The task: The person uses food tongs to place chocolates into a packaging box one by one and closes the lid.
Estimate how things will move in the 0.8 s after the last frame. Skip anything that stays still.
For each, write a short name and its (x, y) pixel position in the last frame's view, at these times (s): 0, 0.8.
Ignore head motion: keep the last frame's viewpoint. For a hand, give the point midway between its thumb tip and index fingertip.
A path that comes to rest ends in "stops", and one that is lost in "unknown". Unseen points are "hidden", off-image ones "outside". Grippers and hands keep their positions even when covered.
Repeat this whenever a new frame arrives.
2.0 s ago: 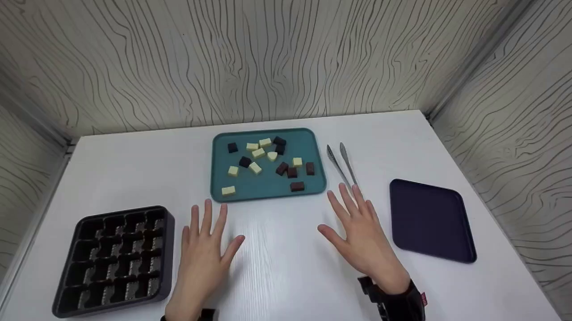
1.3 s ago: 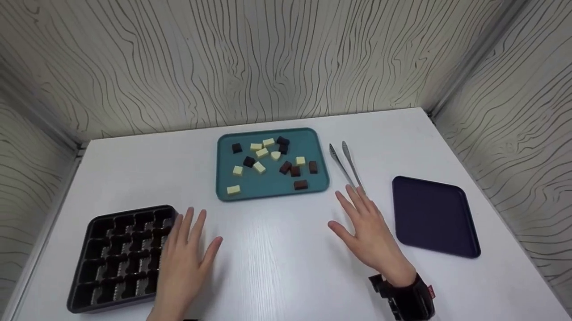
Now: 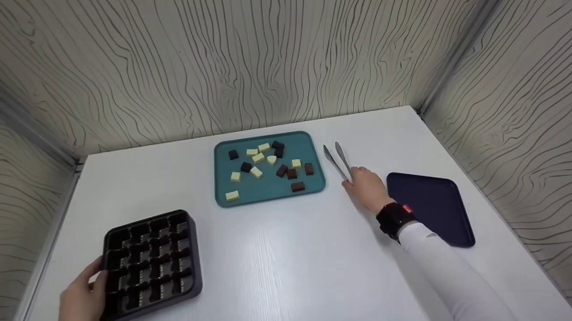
dark compartmented chocolate box: (150, 264) (218, 260)
left hand: (109, 271) (179, 264)

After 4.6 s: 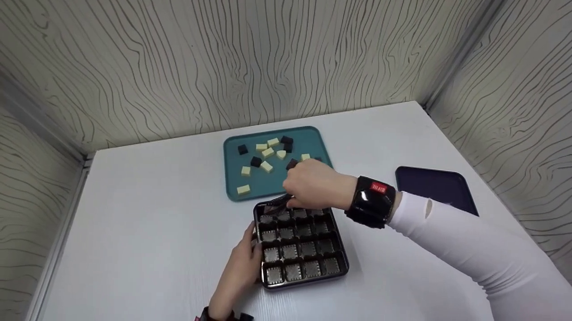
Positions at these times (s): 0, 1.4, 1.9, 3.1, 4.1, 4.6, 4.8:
metal food tongs: (286, 200) (270, 202) (307, 185) (320, 171) (313, 171) (317, 173) (312, 178)
brown chocolate piece: (302, 166) (302, 166) (302, 166) (303, 168) (300, 175) (299, 176) (294, 181)
right hand: (304, 210) (287, 209) (326, 196) (337, 185) (330, 181) (336, 184) (334, 189)

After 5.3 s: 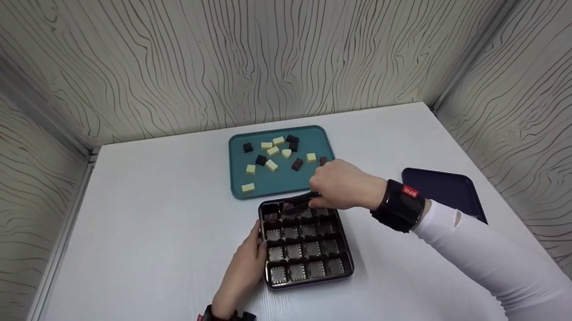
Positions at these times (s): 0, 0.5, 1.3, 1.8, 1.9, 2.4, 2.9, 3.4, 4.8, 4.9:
metal food tongs: (305, 200) (300, 201) (289, 205) (306, 193) (309, 190) (339, 167) (342, 161) (332, 169) (332, 178) (331, 184)
brown chocolate piece: (324, 160) (324, 160) (324, 160) (324, 160) (324, 160) (324, 160) (324, 163) (317, 167) (314, 179) (312, 186)
right hand: (327, 210) (317, 209) (305, 208) (324, 203) (330, 200) (358, 183) (360, 176) (349, 184) (353, 190) (354, 196)

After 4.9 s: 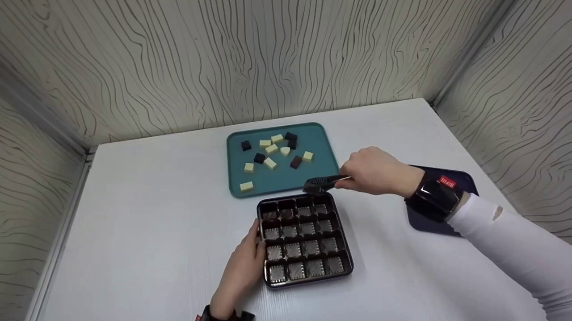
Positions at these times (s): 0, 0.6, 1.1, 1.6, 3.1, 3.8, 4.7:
metal food tongs: (330, 182) (321, 199) (315, 202) (306, 203) (328, 164) (306, 156) (305, 162)
brown chocolate piece: (311, 185) (305, 206) (303, 208) stops
brown chocolate piece: (296, 162) (296, 162) (296, 162) (296, 162) (296, 162) (290, 157) (285, 167)
right hand: (353, 194) (345, 206) (335, 207) (328, 210) (347, 178) (326, 170) (325, 175)

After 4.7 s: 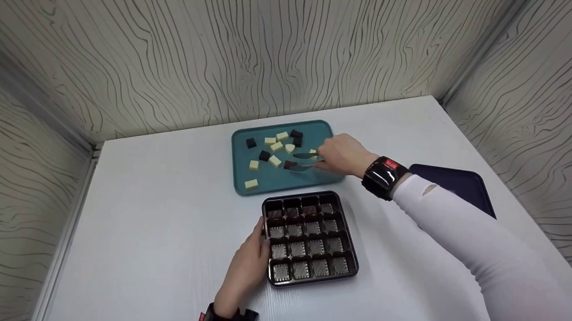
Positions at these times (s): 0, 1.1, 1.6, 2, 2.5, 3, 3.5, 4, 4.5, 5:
metal food tongs: (311, 160) (316, 170) (330, 169) (328, 165) (320, 166) (325, 165) (345, 188) (340, 196) (335, 200) (329, 202)
brown chocolate piece: (290, 165) (302, 176) (315, 174) (314, 170) (306, 173) (309, 169) (327, 197) (326, 204) stops
right hand: (330, 174) (335, 179) (351, 179) (349, 173) (339, 175) (346, 175) (370, 194) (365, 201) (357, 204) (348, 204)

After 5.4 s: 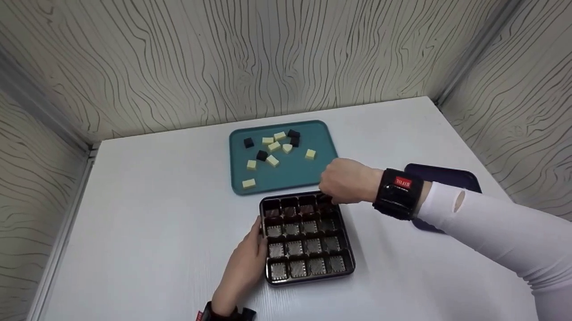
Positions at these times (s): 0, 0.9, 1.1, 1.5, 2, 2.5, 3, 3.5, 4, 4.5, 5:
metal food tongs: (326, 200) (341, 162) (338, 155) (328, 151) (326, 156) (325, 157) (325, 157) (315, 172) (298, 211) (286, 217) (278, 229)
white chocolate piece: (310, 153) (310, 153) (310, 153) (310, 152) (309, 158) (309, 158) (309, 158) (294, 174) (279, 217) (274, 224) (272, 229)
right hand: (346, 205) (361, 175) (354, 169) (345, 165) (342, 169) (342, 167) (342, 168) (338, 184) (323, 218) (307, 224) (288, 223)

